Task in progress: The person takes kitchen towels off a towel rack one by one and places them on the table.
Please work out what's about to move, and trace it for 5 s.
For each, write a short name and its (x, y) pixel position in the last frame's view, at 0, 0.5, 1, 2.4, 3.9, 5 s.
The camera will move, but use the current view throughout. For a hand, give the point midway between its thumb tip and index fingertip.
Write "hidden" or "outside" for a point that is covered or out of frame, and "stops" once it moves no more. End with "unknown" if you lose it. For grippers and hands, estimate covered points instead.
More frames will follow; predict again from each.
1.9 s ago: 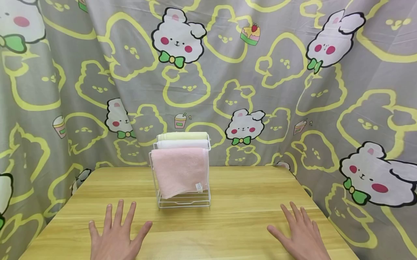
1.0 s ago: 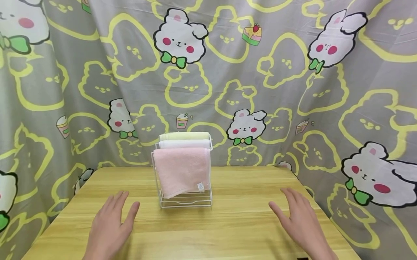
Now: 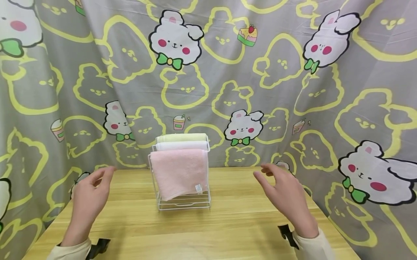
pink towel: (180, 173) (180, 173) (180, 173) (179, 173) (178, 160) (179, 162)
left hand: (113, 168) (129, 163) (144, 164) (151, 167) stops
right hand: (258, 171) (230, 157) (203, 148) (178, 153) (180, 139) (189, 138)

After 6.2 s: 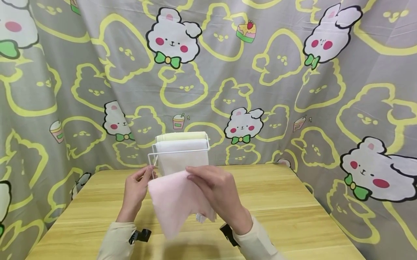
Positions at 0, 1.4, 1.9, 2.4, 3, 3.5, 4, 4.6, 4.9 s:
pink towel: (180, 201) (178, 236) (183, 233) (185, 233) stops
right hand: (187, 175) (179, 209) (186, 205) (189, 207) (191, 207) (194, 207) (199, 215) (198, 207) (198, 200)

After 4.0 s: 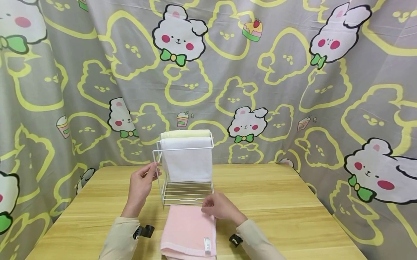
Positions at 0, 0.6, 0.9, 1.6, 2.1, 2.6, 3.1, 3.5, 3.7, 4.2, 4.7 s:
right hand: (202, 213) (201, 204) (201, 198) (202, 172) (203, 144) (194, 132) (190, 134) (186, 141) (186, 142) (187, 138) (188, 133)

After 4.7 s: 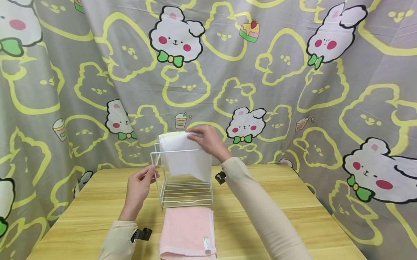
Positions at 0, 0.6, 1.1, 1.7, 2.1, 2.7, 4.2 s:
white towel: (186, 155) (186, 148) (188, 140) (192, 146) (203, 157) (225, 182) (254, 242)
right hand: (186, 135) (188, 128) (194, 123) (208, 128) (218, 136) (234, 155) (252, 220)

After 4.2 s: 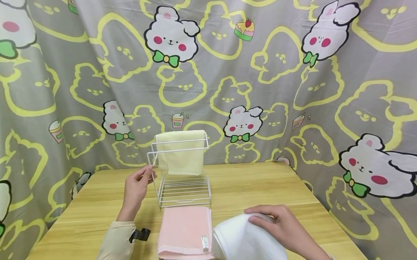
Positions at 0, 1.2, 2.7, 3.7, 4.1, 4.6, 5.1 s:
white towel: (249, 240) (239, 231) stops
pale yellow towel: (181, 152) (181, 152) (181, 152) (181, 152) (180, 152) (181, 149) (184, 143)
right hand: (248, 217) (234, 203) (217, 143) (184, 130) (185, 134) (186, 131) (188, 123)

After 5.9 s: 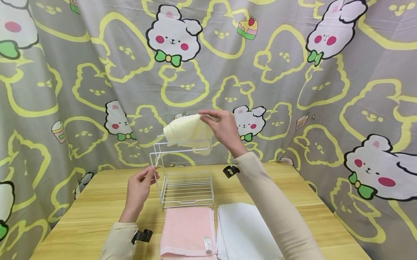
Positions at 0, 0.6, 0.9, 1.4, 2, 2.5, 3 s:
pale yellow towel: (189, 131) (193, 143) (203, 144) (228, 149) (248, 175) (235, 193) (235, 189)
right hand: (199, 115) (212, 119) (224, 124) (251, 127) (255, 145) (238, 162) (236, 162)

